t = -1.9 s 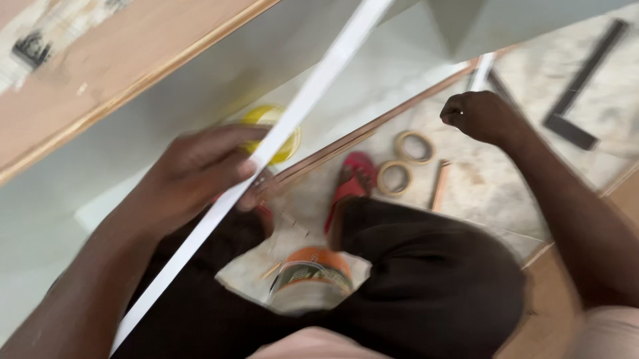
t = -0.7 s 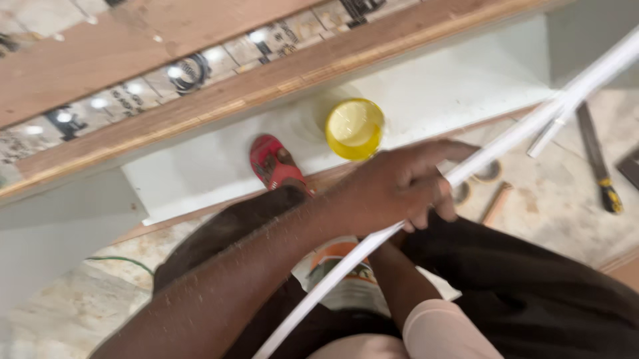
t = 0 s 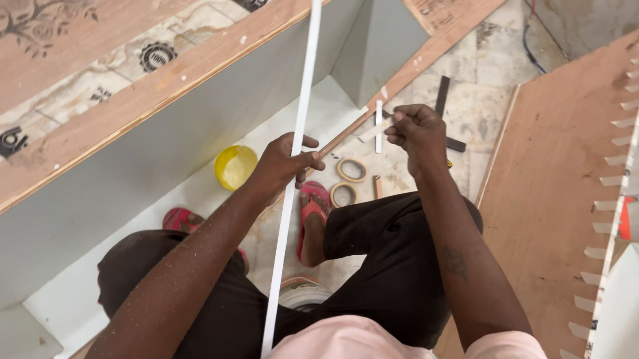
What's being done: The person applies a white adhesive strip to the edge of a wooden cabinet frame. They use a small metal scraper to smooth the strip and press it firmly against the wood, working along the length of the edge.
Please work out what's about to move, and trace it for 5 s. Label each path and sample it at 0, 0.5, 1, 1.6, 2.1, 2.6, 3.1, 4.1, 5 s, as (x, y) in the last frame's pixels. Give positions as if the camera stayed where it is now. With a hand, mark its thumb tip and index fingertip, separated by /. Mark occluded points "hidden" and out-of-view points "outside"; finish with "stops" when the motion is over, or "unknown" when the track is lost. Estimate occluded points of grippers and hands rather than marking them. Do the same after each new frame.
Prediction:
long white edge banding strip: (297, 145) (311, 129) (317, 132) (314, 133) (314, 135) (318, 134) (314, 133) (313, 106) (341, 42)
small flat glue spreader strip: (375, 131) (356, 138) (355, 135) (334, 171) (339, 168) (341, 175) (349, 128) (382, 134) (388, 122)
left hand: (316, 156)/(315, 146) (321, 141)/(329, 147) (335, 150)/(333, 153) (331, 149)/(329, 153) (332, 149)/(331, 150) (341, 153)/(338, 155) (339, 152)/(334, 155) (339, 105)/(334, 84) (384, 41)/(383, 17)
right hand: (396, 114)/(397, 113) (394, 118)/(392, 117) (380, 123)/(386, 124) (339, 205)/(340, 199) (350, 200)/(350, 177) (355, 201)/(356, 197) (511, 163)/(504, 156) (399, 99)/(384, 106) (399, 94)/(384, 98)

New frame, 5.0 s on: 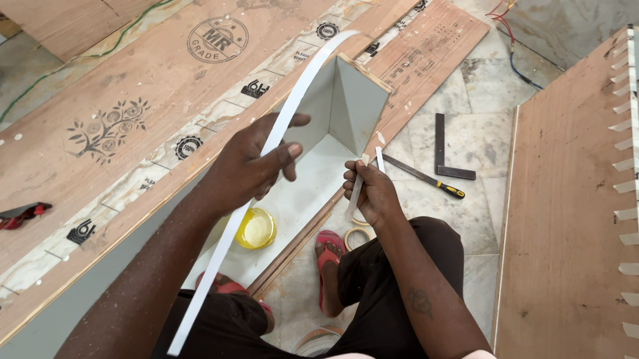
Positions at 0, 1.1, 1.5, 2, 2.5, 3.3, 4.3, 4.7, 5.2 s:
long white edge banding strip: (268, 150) (251, 180) (232, 186) (227, 189) (228, 187) (229, 186) (233, 182) stops
small flat glue spreader strip: (356, 187) (332, 194) (326, 195) (304, 200) (313, 216) hidden (282, 212) (290, 207) (297, 207)
left hand: (298, 145)/(303, 121) (221, 229)/(221, 228) (214, 214)/(212, 210) (215, 211)/(210, 209) (218, 207)/(213, 204) (220, 202)/(220, 201) (220, 199)/(219, 200) (220, 199)/(219, 199) (216, 201)/(220, 206)
right hand: (361, 162)/(349, 167) (330, 169)/(338, 191) (329, 195)/(329, 196) (309, 185)/(311, 184) (314, 200)/(317, 198) (245, 219)/(250, 205) (297, 211)/(293, 206) (307, 199)/(304, 198) (316, 209)/(313, 210)

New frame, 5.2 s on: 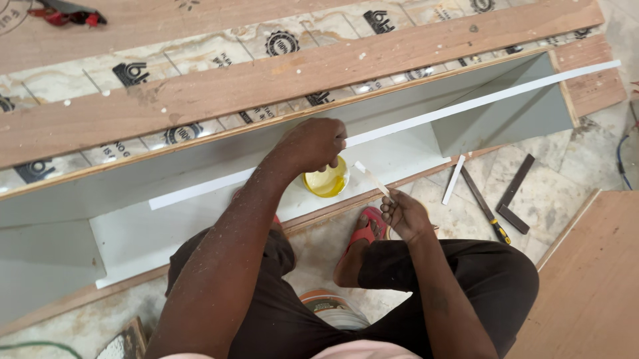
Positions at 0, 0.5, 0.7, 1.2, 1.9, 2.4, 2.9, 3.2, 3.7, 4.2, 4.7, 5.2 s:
long white edge banding strip: (374, 135) (386, 148) (386, 162) (400, 172) (423, 203) (420, 201) (418, 202) (417, 203) (419, 206) (421, 205) (425, 201) (429, 196)
small flat glue spreader strip: (373, 179) (447, 168) (444, 167) (452, 179) (444, 183) (438, 201) (436, 211) (450, 214) (428, 217) (466, 203) (453, 196) (446, 205)
left hand: (342, 144)/(338, 149) (347, 162)/(346, 167) (351, 172)/(350, 176) (366, 193)/(364, 196) (398, 223)/(403, 221) (395, 218)/(403, 216) (397, 218)/(403, 215) (397, 218)/(402, 217) (397, 220)/(403, 217) (397, 223)/(403, 219) (398, 222)/(404, 220) (398, 220)/(403, 214)
right hand: (393, 192)/(388, 191) (436, 196)/(436, 189) (432, 192)/(430, 185) (437, 198)/(439, 198) (427, 202)/(445, 189) (432, 224)/(441, 204) (439, 243)/(442, 221) (453, 241)/(450, 228) (437, 233)/(430, 231) (470, 227)/(471, 216) (456, 218)/(455, 202) (450, 227)/(452, 209)

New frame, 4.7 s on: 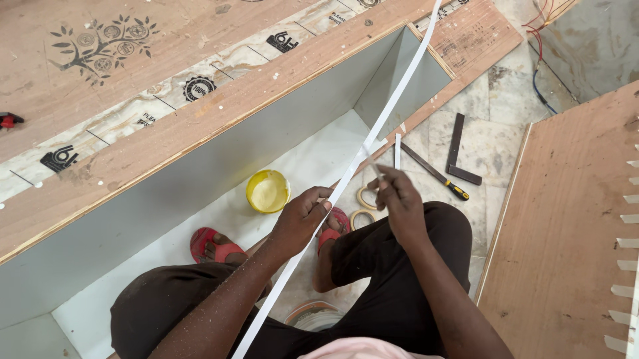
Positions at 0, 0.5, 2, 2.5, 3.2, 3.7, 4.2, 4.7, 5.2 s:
long white edge banding strip: (347, 177) (350, 171) (357, 160) (357, 159) (356, 161) (348, 172) (347, 172) (345, 175) (347, 169)
small flat glue spreader strip: (372, 165) (372, 175) (376, 145) (362, 174) (364, 168) (359, 193) (361, 169) (353, 195) (360, 173)
left hand: (329, 203)/(337, 199) (328, 201)/(335, 195) (328, 215)/(338, 202) (331, 206)/(342, 193) (333, 212)/(343, 191) (332, 206)/(340, 197) (324, 220)/(336, 205) (325, 216)/(336, 202) (317, 226)/(331, 210)
right hand: (381, 183)/(376, 169) (381, 193)/(379, 177) (390, 165)/(383, 150) (361, 192)/(363, 176) (375, 186)/(372, 172) (361, 212)/(364, 196) (371, 191)/(368, 175) (350, 208)/(354, 191) (371, 196)/(369, 178)

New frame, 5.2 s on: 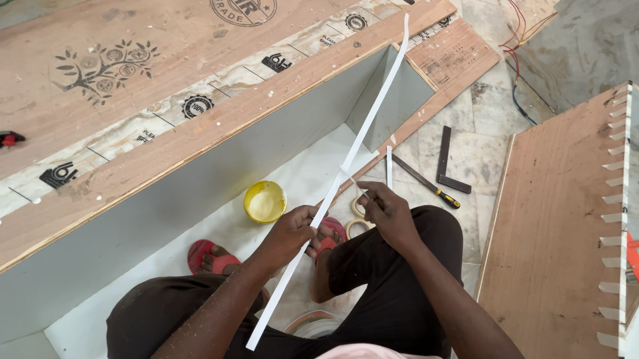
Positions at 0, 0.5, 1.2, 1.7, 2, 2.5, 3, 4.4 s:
long white edge banding strip: (339, 177) (336, 181) (335, 178) (334, 180) (333, 188) (330, 187) (327, 190) (336, 199)
small flat glue spreader strip: (352, 181) (340, 194) (341, 195) (339, 213) (352, 202) (328, 212) (329, 240) (344, 218)
left hand: (313, 232)/(326, 217) (313, 228)/(323, 215) (313, 228)/(323, 214) (312, 227)/(322, 219) (301, 244)/(312, 236) (288, 268)/(299, 247) (286, 272)/(296, 246) (293, 307)/(305, 273)
right hand: (363, 202)/(360, 186) (342, 212)/(342, 196) (349, 215)/(346, 198) (341, 234)/(342, 217) (358, 221)/(357, 206) (341, 231)/(335, 217) (338, 258)/(335, 239) (350, 237)/(346, 220)

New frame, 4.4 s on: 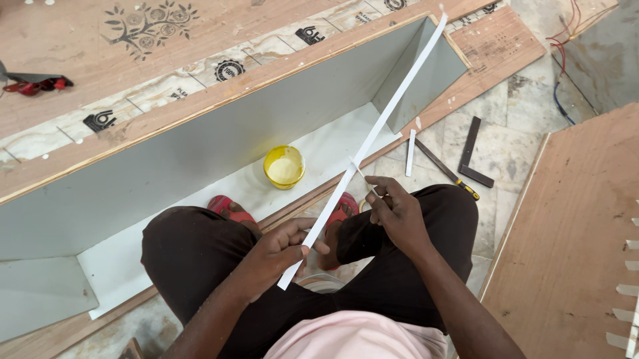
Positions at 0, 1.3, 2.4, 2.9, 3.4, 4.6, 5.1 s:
long white edge banding strip: (361, 154) (371, 145) (374, 146) (375, 139) (371, 136) (374, 141) (380, 143)
small flat glue spreader strip: (365, 178) (352, 194) (373, 195) (348, 202) (363, 197) (367, 217) (370, 199)
left hand: (308, 249)/(323, 222) (306, 237)/(321, 214) (309, 243)/(324, 225) (309, 236)/(318, 225) (300, 246)/(311, 233) (304, 246)/(317, 226) (307, 247)/(319, 229)
right hand: (369, 197)/(367, 181) (364, 215)/(359, 197) (377, 218)/(375, 202) (350, 226)/(350, 208) (369, 222)/(368, 204) (372, 242)/(369, 222) (378, 221)/(375, 204)

